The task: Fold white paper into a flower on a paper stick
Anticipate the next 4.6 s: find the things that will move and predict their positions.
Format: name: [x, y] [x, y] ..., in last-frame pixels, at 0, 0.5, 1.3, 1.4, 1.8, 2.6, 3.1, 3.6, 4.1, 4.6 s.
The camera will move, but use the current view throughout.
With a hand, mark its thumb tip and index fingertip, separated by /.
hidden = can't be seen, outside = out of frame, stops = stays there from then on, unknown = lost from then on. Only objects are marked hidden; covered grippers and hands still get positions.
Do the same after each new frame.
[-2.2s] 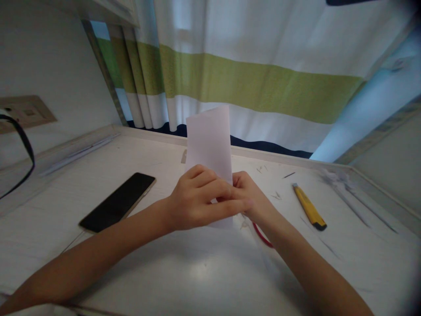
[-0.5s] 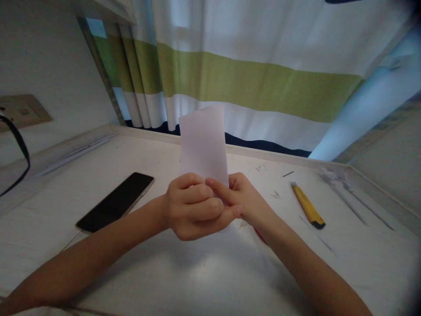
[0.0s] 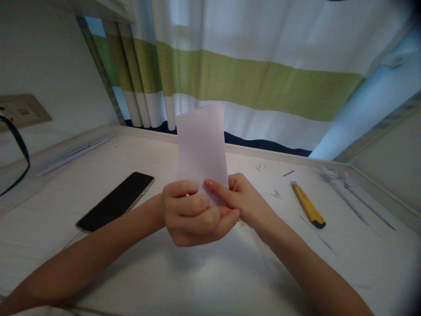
folded white paper sheet: [203, 163] [203, 164] [202, 164] [202, 164] [203, 164] [203, 161] [207, 156] [205, 159] [209, 153] [206, 157]
left hand: [225, 207]/[230, 220] [218, 193]/[240, 209] [219, 207]/[227, 221] [221, 208]/[229, 221] [222, 205]/[231, 218] [227, 223]/[233, 225] [243, 217]/[229, 202] [249, 216]/[225, 200] [236, 194]/[228, 191] [241, 202]/[224, 194]
right hand: [208, 183]/[210, 203] [205, 183]/[215, 203] [207, 184]/[212, 204] [207, 184]/[211, 204] [205, 184]/[215, 203] [206, 183]/[215, 203] [220, 190]/[218, 199] [213, 192]/[211, 202] [220, 188]/[219, 194] [217, 192]/[218, 200]

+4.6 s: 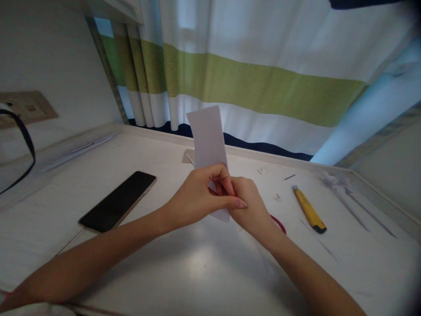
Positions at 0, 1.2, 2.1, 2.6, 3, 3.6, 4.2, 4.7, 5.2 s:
folded white paper sheet: [211, 159] [206, 162] [202, 232] [229, 215] [220, 233] [216, 233] [216, 232] [218, 234] [230, 257]
left hand: [246, 204]/[229, 195] [241, 194]/[233, 189] [246, 231]/[237, 221] [210, 211]/[209, 202] [217, 226]/[219, 224] [216, 228]/[219, 232] [216, 228]/[218, 229] [217, 232]/[223, 234] [208, 206]/[206, 178]
right hand: [221, 193]/[221, 201] [211, 189]/[213, 197] unknown

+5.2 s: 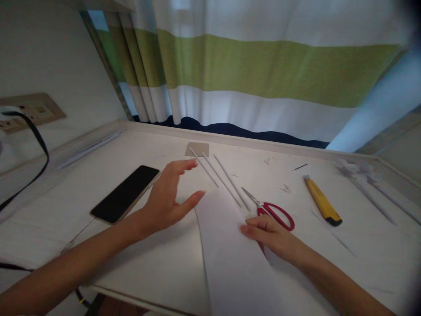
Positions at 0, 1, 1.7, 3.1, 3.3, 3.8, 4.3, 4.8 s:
folded white paper sheet: [230, 248] [218, 269] [216, 262] [246, 229] [234, 210] [240, 192] [274, 181] [246, 174]
left hand: [205, 198]/[202, 169] [217, 235]/[209, 236] [209, 224]/[203, 224] [199, 188]/[189, 184] [231, 187]/[227, 184] [229, 169]/[219, 170] [195, 139]/[189, 142] [234, 155]/[232, 156]
right hand: [239, 227]/[252, 246] [240, 248]/[242, 250] [256, 238]/[250, 218] [270, 208]/[265, 211] [242, 187]/[241, 191] [258, 175]/[252, 179] [296, 164]/[293, 170] [258, 153]/[251, 157]

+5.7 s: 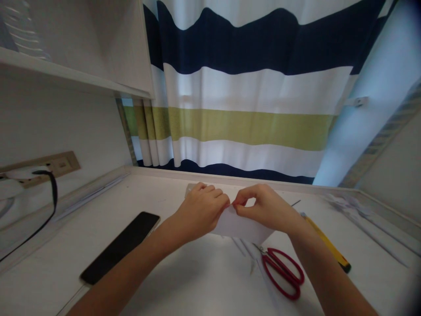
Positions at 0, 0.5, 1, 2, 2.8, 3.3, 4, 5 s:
folded white paper sheet: [232, 223] [225, 223] [213, 211] [237, 232] [246, 247] [266, 239] [274, 237] [248, 220]
left hand: [225, 206]/[225, 209] [221, 204]/[220, 208] [209, 191]/[206, 195] [230, 211]/[232, 215] [230, 224]/[229, 229] [224, 223]/[222, 228] [219, 217]/[218, 222] [229, 203]/[228, 191]
right hand: [239, 207]/[235, 212] [245, 209]/[242, 214] [256, 201]/[253, 204] [243, 210]/[238, 215] [250, 218]/[246, 225] [266, 214]/[265, 224] [277, 212]/[276, 221] [258, 201]/[251, 203]

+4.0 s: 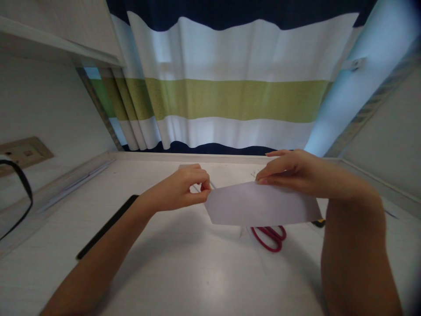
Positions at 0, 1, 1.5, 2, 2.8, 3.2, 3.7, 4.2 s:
folded white paper sheet: [259, 205] [235, 192] [220, 194] [218, 193] [192, 172] [222, 193] [229, 199] [238, 194]
left hand: [206, 192]/[205, 197] [215, 177]/[214, 167] [214, 182]/[211, 181] [212, 184]/[209, 184] [187, 163]/[183, 164] [213, 176]/[213, 175] [221, 187]/[224, 184] [214, 186]/[216, 186]
right hand: [262, 181]/[262, 190] [244, 173]/[238, 176] [223, 178]/[219, 179] [226, 183]/[221, 185] [265, 158]/[262, 160] [240, 171]/[238, 170] [235, 183]/[231, 185] [248, 176]/[243, 180]

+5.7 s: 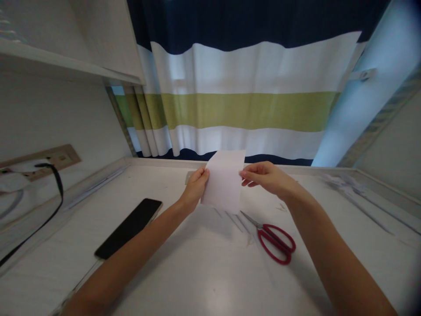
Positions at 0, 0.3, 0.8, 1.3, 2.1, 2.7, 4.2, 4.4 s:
folded white paper sheet: [222, 181] [231, 192] [231, 196] [229, 176] [218, 173] [223, 192] [233, 218] [225, 213]
left hand: [210, 170]/[215, 173] [223, 183]/[222, 174] [224, 180]/[229, 176] [213, 173]/[221, 170] [208, 173]/[225, 169] [227, 194]/[229, 177] [221, 198]/[211, 202] [214, 192]/[206, 198]
right hand: [239, 174]/[240, 182] [239, 182]/[247, 188] [234, 187]/[242, 193] [250, 168]/[251, 163] [220, 183]/[226, 165] [240, 195]/[229, 189] [243, 197]/[247, 204] [252, 194]/[255, 198]

